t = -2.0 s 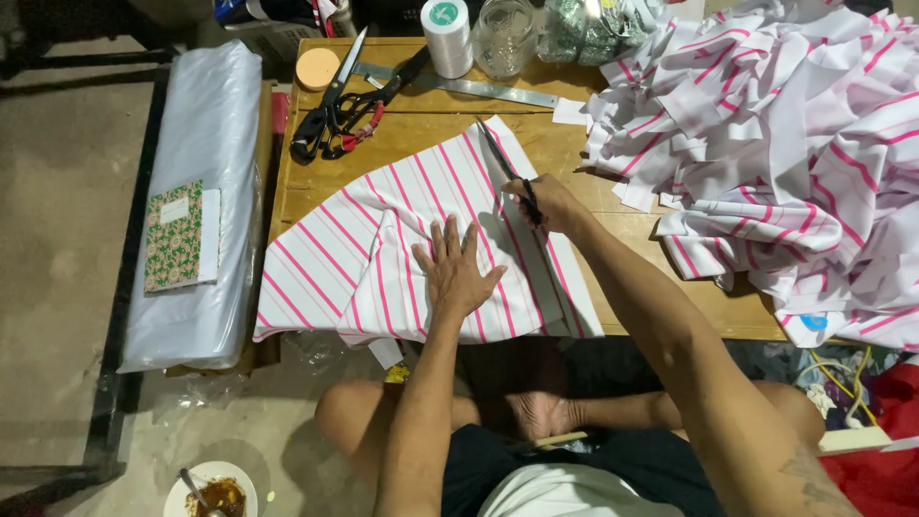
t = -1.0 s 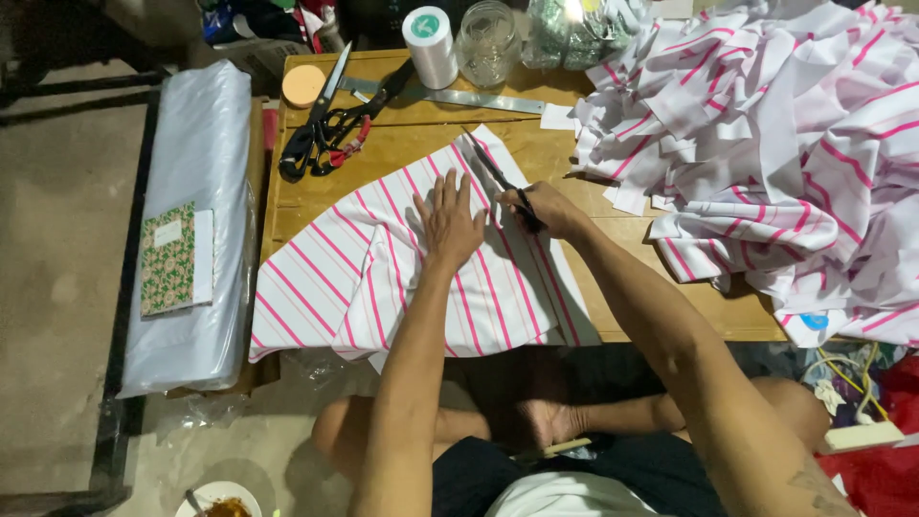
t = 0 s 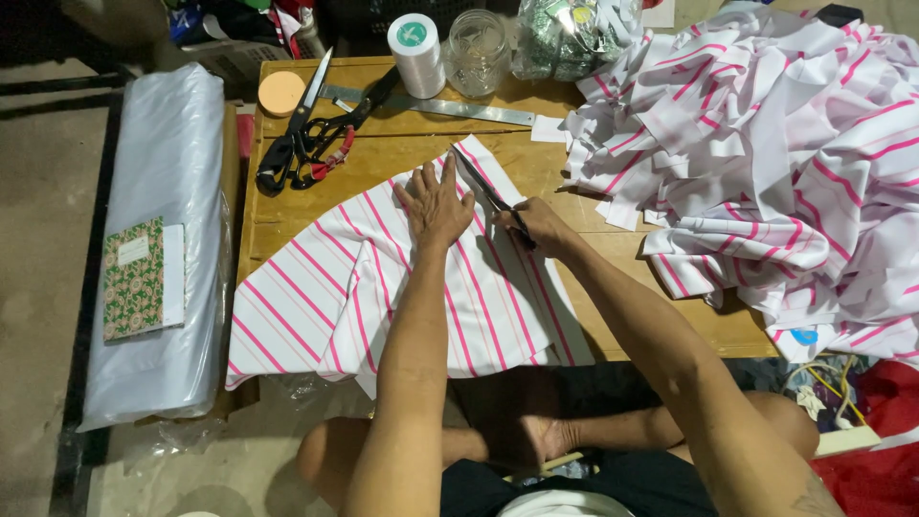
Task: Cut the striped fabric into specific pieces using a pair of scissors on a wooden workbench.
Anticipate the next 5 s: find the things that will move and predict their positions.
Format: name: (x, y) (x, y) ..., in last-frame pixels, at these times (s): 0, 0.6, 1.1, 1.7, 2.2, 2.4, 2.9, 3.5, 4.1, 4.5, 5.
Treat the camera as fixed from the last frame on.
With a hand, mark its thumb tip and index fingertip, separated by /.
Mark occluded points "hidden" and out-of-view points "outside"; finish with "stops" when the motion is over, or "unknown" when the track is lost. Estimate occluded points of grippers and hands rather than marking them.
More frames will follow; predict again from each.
black-handled tailor's scissors: (500, 204) (497, 203) (562, 221) (611, 258) (618, 257) (617, 259) (596, 267) stops
white fabric piece with pink stripes: (396, 280) (395, 280) (397, 284) (413, 316) (424, 331) (424, 331) (424, 331) (427, 333) (401, 312) (390, 297) (398, 316)
narrow striped fabric strip: (538, 269) (538, 269) (538, 269) (538, 269) (552, 293) (566, 279) (540, 264) hidden hidden hidden hidden
left hand: (470, 196)/(449, 158) (468, 197)/(447, 160) (468, 193)/(447, 162) (453, 183)/(435, 161) (527, 239)/(524, 234) (513, 229)/(514, 230) (560, 207)/(561, 209) (490, 270)/(475, 247) (454, 295)/(426, 259) (444, 260)/(415, 226) (523, 335)/(497, 291)
right hand: (487, 219)/(505, 232) (489, 218)/(506, 230) (568, 270)/(581, 257) (597, 295)/(620, 298) (604, 292)/(624, 291) (606, 294)/(622, 293) (601, 313)/(613, 301) (603, 314)/(616, 302) (604, 313)/(619, 302) (599, 315)/(619, 307) (594, 309)/(615, 304)

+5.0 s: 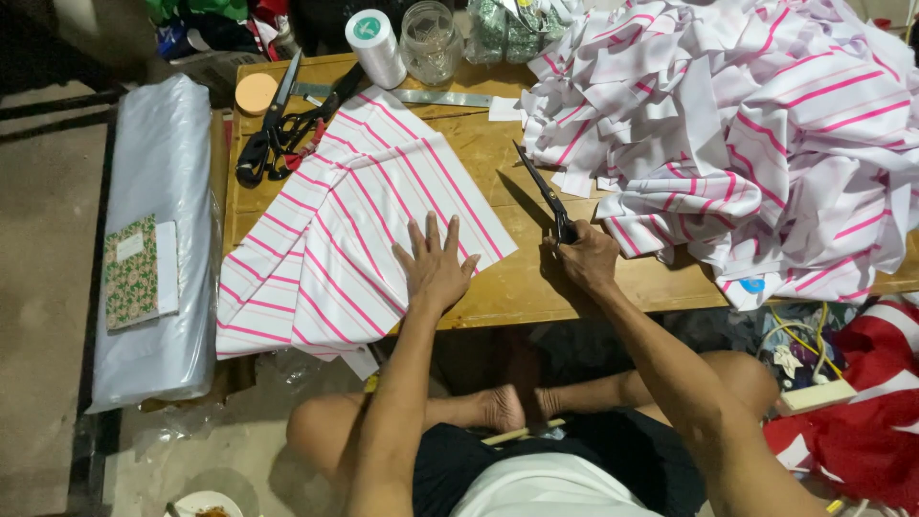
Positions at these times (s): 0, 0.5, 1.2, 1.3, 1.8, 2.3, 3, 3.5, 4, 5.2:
black-handled tailor's scissors: (553, 201) (548, 290) (543, 311) (541, 309) (537, 309) (536, 309) (537, 312) (529, 296) (518, 283) (503, 263)
left hand: (477, 257)/(453, 221) (484, 261)/(459, 227) (483, 260)/(459, 228) (483, 261)/(459, 229) (485, 263)/(461, 231) (487, 263)/(461, 231) (488, 268)/(462, 232) (491, 269)/(463, 233) (496, 276)/(467, 239) (499, 293)/(473, 249)
right hand: (549, 238)/(568, 233) (543, 310)/(561, 327) (537, 333)/(556, 347) (534, 332)/(552, 346) (527, 330)/(546, 342) (527, 332)/(546, 343) (530, 335)/(546, 347) (517, 317)/(535, 328) (508, 304)/(526, 317) (490, 278)/(506, 294)

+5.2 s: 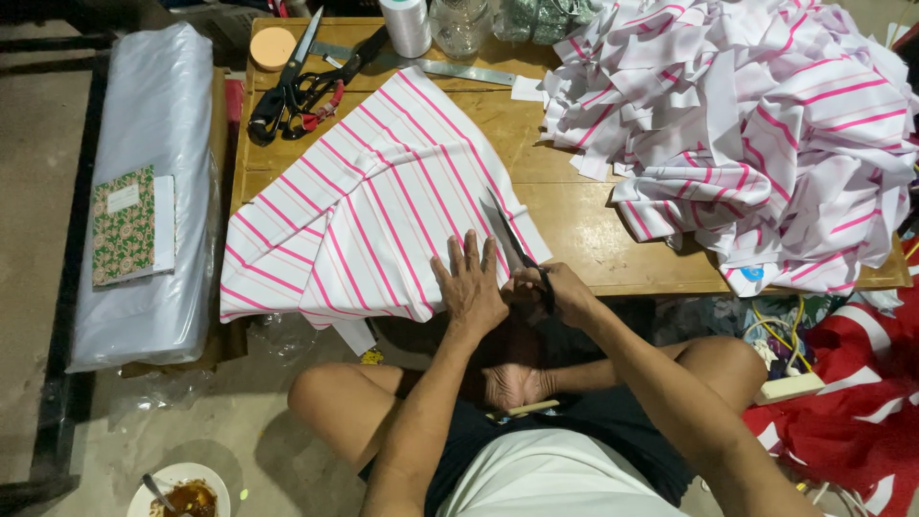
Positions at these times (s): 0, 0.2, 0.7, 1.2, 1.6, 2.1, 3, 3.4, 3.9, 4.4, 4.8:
black-handled tailor's scissors: (521, 254) (520, 254) (515, 243) (510, 231) (509, 219) (505, 210) (520, 229) (514, 216) (514, 216) (511, 211) (507, 203)
left hand: (515, 284)/(491, 239) (514, 286)/(491, 240) (499, 297)/(493, 241) (504, 303)/(493, 242) (505, 300)/(490, 245) (511, 297)/(489, 276) (472, 224)/(447, 187) (476, 225)/(450, 191) stops
right hand: (509, 268)/(522, 285) (503, 275)/(517, 287) (514, 263)/(522, 274) (508, 252)/(517, 264) (497, 235)/(511, 248) (493, 221)/(506, 237) (523, 251)/(533, 261) (513, 234)/(525, 246) (513, 233)/(528, 246) (511, 225)/(526, 238) (506, 220)/(520, 231)

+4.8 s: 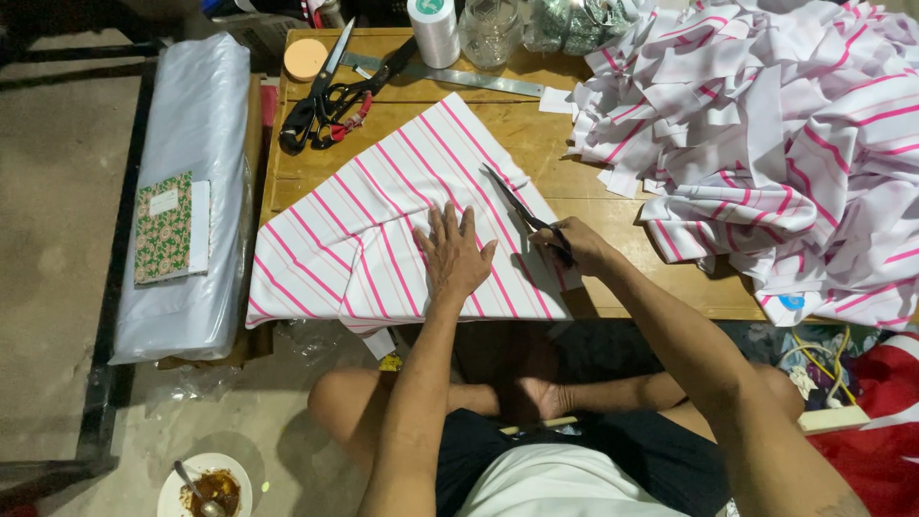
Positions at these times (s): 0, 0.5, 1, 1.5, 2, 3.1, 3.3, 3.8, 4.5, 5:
black-handled tailor's scissors: (531, 220) (521, 205) (518, 204) (510, 194) (501, 186) (485, 155) (485, 159) (480, 150) (473, 140) (473, 138)
right hand: (529, 237)/(543, 249) (513, 223)/(530, 236) (517, 225)/(531, 236) (507, 213)/(523, 225) (498, 202)/(513, 215) (481, 169)/(496, 182) (485, 176)/(499, 184) (478, 165)/(492, 175) (473, 155)/(491, 166) (468, 152)/(485, 164)

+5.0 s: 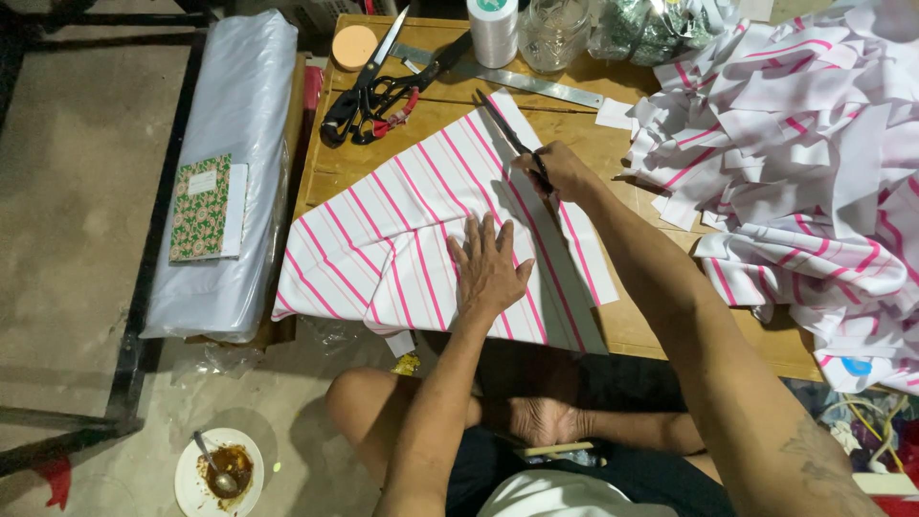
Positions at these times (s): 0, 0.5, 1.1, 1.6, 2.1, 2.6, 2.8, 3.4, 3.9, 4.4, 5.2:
black-handled tailor's scissors: (520, 148) (634, 208) (633, 258) (645, 264) (651, 273) (648, 257) (650, 260) (654, 262) (653, 260) (660, 262) (623, 402)
white fabric piece with pink stripes: (438, 243) (436, 252) (406, 258) (416, 270) (416, 270) (420, 261) (427, 258) (443, 245) (451, 256) stops
left hand: (532, 262)/(509, 225) (521, 248)/(500, 211) (472, 197)/(449, 169) (565, 186)/(557, 186) (792, 208)/(819, 171) (408, 248)/(364, 225) (451, 244)/(419, 211) (448, 214)/(422, 173) (586, 319)/(577, 263) (582, 315)/(560, 263) (582, 312)/(561, 262)
right hand: (514, 163)/(529, 176) (642, 266)/(658, 253) (640, 314)/(655, 298) (649, 317)/(666, 305) (653, 307)/(671, 319) (652, 312)/(668, 300) (654, 315)/(672, 298) (660, 316)/(674, 304) (657, 319)/(673, 307) (644, 303)/(662, 310) (618, 426)/(623, 445)

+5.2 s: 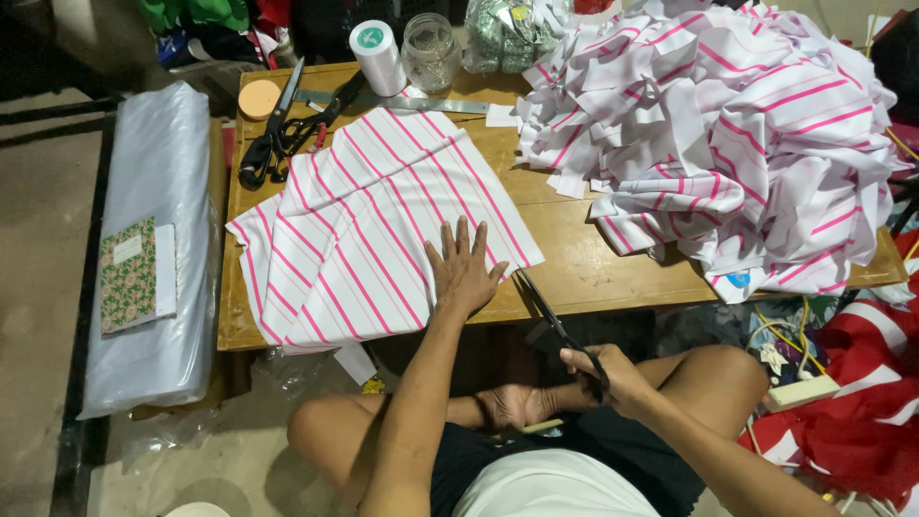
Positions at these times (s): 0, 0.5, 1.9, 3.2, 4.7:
black-handled tailor's scissors: (561, 333) (557, 322) (550, 318) (538, 298) (517, 268)
right hand: (560, 353)/(571, 372) (551, 337)/(562, 358) (545, 343)/(559, 356) (529, 313)/(544, 330) (505, 285)/(518, 301)

